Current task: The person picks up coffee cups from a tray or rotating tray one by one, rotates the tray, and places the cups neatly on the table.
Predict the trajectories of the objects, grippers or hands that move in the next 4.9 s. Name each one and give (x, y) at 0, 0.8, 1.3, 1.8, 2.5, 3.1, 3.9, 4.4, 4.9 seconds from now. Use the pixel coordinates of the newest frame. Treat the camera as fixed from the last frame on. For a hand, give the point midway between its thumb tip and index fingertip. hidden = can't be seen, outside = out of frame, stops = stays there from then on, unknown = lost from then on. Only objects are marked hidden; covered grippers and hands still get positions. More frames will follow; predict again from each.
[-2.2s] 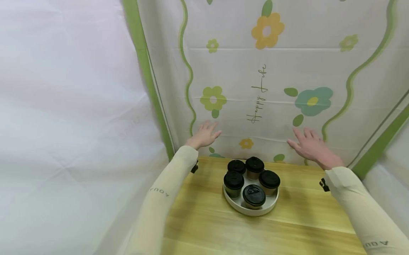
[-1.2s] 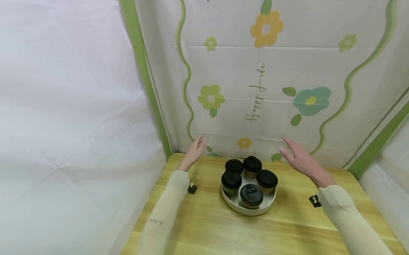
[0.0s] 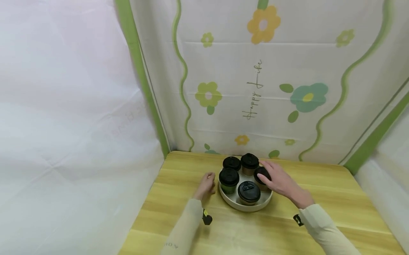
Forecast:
brown paper cup with black lid: (263, 178) (262, 178) (262, 177) (262, 177) (262, 176) (264, 174) (284, 165) (297, 172) (304, 180)
left hand: (214, 174) (219, 180) stops
right hand: (260, 169) (263, 172) (263, 172) (262, 173) (261, 172) (264, 168) (287, 158) (299, 165) (307, 173)

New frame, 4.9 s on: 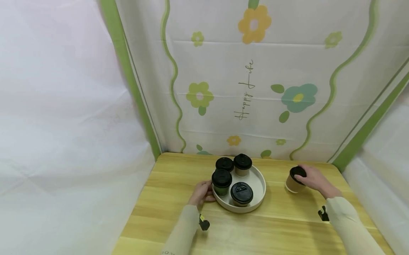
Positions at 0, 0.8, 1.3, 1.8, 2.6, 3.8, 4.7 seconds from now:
right hand: (299, 172) (299, 175) (297, 177) (297, 177) (297, 173) (280, 169) (267, 181)

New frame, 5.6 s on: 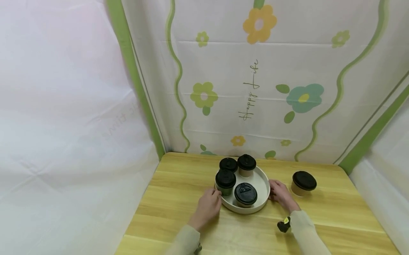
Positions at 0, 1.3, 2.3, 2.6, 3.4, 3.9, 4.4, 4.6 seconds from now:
brown paper cup with black lid: (247, 165) (247, 165) (255, 170) (255, 169) (257, 172) (259, 177) stops
green paper cup with black lid: (226, 182) (226, 182) (225, 173) (225, 174) (225, 172) (227, 167) stops
brown paper cup with glossy black lid: (245, 196) (245, 196) (235, 193) (236, 192) (234, 191) (229, 188) stops
brown paper cup with black lid: (228, 166) (228, 166) (236, 164) (236, 164) (239, 164) (244, 165) stops
left hand: (221, 197) (229, 208) (222, 204) (231, 211) (227, 206) (221, 199) (231, 210) (240, 214)

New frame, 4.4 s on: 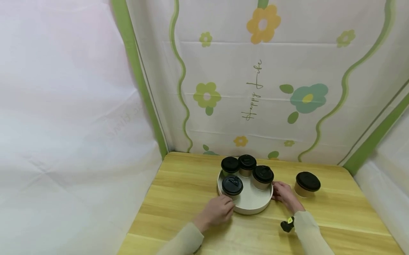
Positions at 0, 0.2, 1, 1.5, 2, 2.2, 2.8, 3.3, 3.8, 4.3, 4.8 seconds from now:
brown paper cup with black lid: (263, 177) (263, 177) (263, 177) (264, 182) (264, 186) stops
green paper cup with black lid: (230, 167) (230, 167) (230, 167) (233, 165) (237, 164) stops
brown paper cup with black lid: (247, 165) (247, 165) (247, 165) (251, 167) (256, 169) stops
left hand: (234, 210) (243, 214) (246, 212) (236, 210) (229, 207) (230, 207) (229, 201) (216, 186) (212, 182) (214, 184) (216, 185)
right hand: (273, 186) (274, 185) (274, 185) (274, 186) (274, 187) (274, 187) (275, 186) (279, 177) (279, 170) (274, 166) (269, 167)

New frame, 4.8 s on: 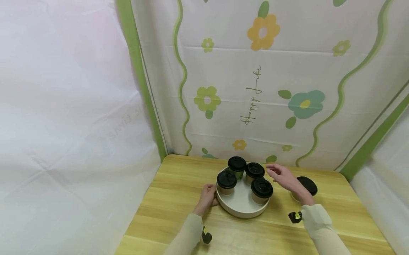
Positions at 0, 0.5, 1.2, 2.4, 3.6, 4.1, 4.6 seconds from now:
brown paper cup with black lid: (261, 191) (261, 191) (261, 190) (260, 190) (273, 179) (294, 171) (312, 172)
right hand: (268, 170) (262, 170) (256, 179) (256, 186) (273, 172) (296, 163) (316, 163)

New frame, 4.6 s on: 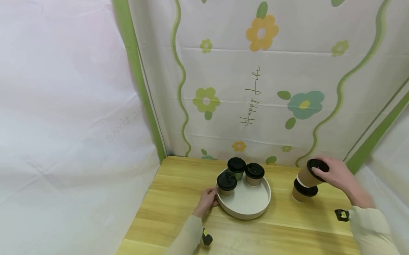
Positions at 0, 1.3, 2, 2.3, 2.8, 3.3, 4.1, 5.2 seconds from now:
brown paper cup with black lid: (313, 174) (334, 187) (328, 195) (327, 194) (327, 193) (330, 194) stops
right hand: (316, 164) (341, 179) (332, 185) (332, 185) (330, 184) (333, 175) (313, 170) (282, 189)

